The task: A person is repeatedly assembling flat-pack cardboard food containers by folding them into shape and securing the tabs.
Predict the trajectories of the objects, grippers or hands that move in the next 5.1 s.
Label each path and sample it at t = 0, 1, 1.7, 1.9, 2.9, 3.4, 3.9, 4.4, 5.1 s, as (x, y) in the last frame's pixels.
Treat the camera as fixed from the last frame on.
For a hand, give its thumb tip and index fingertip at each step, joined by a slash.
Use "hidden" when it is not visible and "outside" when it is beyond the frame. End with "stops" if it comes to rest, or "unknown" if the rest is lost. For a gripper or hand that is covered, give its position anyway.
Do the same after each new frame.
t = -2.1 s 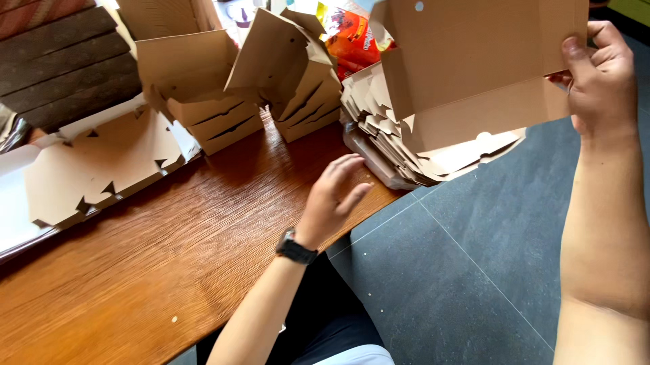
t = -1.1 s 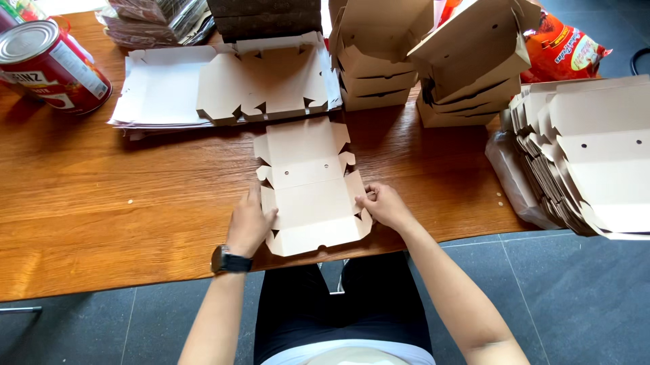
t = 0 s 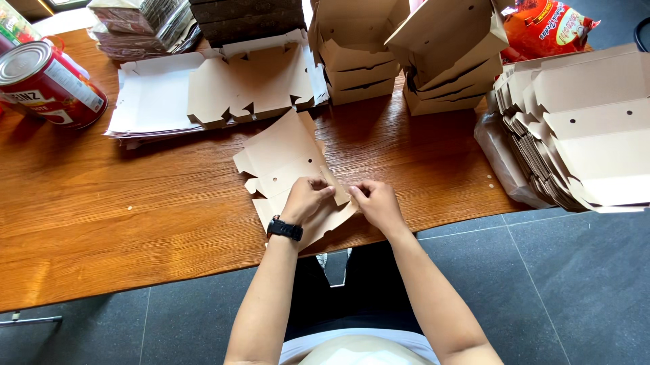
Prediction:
brown cardboard food container: (295, 180) (290, 179) (288, 175) (294, 183) (288, 210) (296, 218) (302, 229) (303, 228) (309, 234)
left hand: (336, 191)/(335, 192) (336, 188)/(336, 189) (317, 203)/(333, 193) (280, 219)/(301, 211) (336, 215)/(335, 215) (349, 210)/(349, 211) (348, 212)/(349, 210) (344, 206)/(354, 200) (355, 206)/(359, 202)
right hand: (350, 189)/(350, 190) (339, 185)/(345, 190) (335, 179)/(341, 180) (346, 169)/(351, 171) (365, 209)/(358, 206) (370, 207)/(373, 216) (363, 200)/(364, 208) (359, 201)/(360, 206) (367, 200)/(366, 210)

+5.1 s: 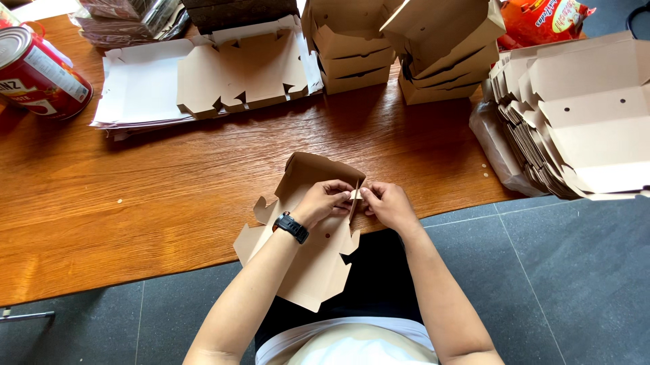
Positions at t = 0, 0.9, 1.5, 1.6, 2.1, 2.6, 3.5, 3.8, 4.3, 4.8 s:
brown cardboard food container: (305, 225) (304, 225) (307, 183) (306, 183) (310, 174) (303, 187) (303, 194) (306, 197) (310, 205) (309, 203)
left hand: (351, 197)/(354, 192) (357, 203)/(357, 197) (351, 210)/(353, 207) (345, 219)/(346, 206) (340, 200)/(331, 190) (339, 189)/(339, 188) (344, 197)/(346, 192) (341, 192)/(343, 190) (342, 185)/(341, 186) (343, 187)/(344, 178)
right hand: (363, 190)/(362, 200) (355, 188)/(372, 197) (365, 202)/(370, 201) (367, 201)/(370, 201) (342, 224)/(354, 226) (341, 210)/(344, 214) (349, 191)/(348, 191) (349, 188)/(348, 186) (353, 196)/(351, 194) (344, 189)/(345, 184)

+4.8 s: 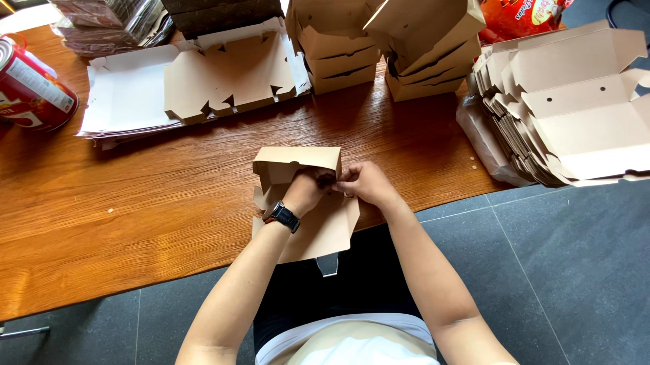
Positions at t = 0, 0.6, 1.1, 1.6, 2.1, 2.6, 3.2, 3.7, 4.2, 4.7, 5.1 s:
brown cardboard food container: (304, 203) (299, 203) (317, 150) (304, 164) (304, 163) (301, 168) (297, 165) (296, 170) (294, 169) (293, 163) (289, 157)
left hand: (336, 185)/(337, 177) (352, 188)/(335, 192) (322, 199)/(319, 202) (322, 190)/(319, 187) (325, 194)/(323, 196) (321, 195)/(322, 195) (322, 187)/(325, 185) (324, 191)/(326, 186) (326, 189)/(329, 182) (325, 190)/(328, 187) (318, 193)/(310, 202)
right hand: (337, 187)/(338, 182) (350, 181)/(343, 177) (382, 131)/(368, 131) (349, 196)/(346, 189) (342, 182)/(349, 192) (330, 190)/(332, 195) (329, 187)/(331, 193) (332, 191)/(341, 199) (329, 193)/(333, 202) (324, 189)/(333, 195) (329, 194)/(322, 188)

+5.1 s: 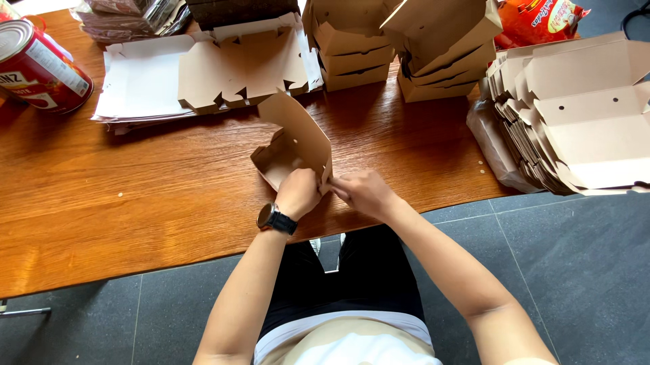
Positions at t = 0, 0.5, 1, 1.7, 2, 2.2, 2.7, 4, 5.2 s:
brown cardboard food container: (297, 150) (300, 143) (299, 142) (301, 138) (303, 138) (304, 141) (312, 143) (312, 184) (296, 197)
left hand: (324, 187)/(316, 196) (306, 197)/(308, 197) (309, 195)/(310, 192) (312, 190)/(310, 189) (312, 190)/(309, 189) (311, 190)/(309, 189) (348, 193)/(341, 190) (343, 146)/(342, 149) (306, 153)/(312, 130)
right hand: (335, 188)/(328, 182) (334, 181)/(330, 179) (331, 179)/(324, 177) (328, 176)/(329, 182) (327, 176)/(329, 182) (335, 195)/(329, 193) (342, 164)/(355, 148) (345, 156)/(345, 154) (325, 151)/(321, 145)

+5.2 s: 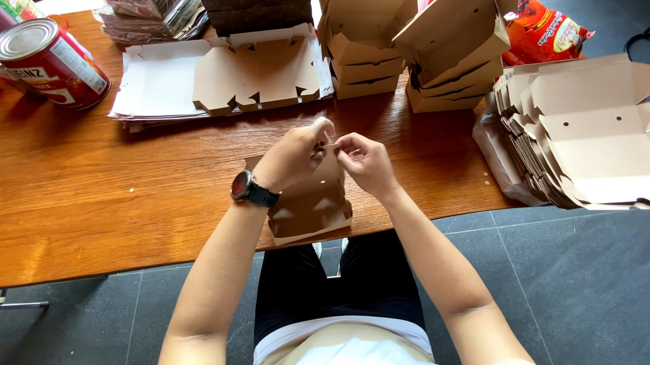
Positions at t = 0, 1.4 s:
left hand: (319, 156)/(326, 134) (281, 164)/(289, 165)
right hand: (338, 154)/(334, 148) (323, 161)/(316, 152)

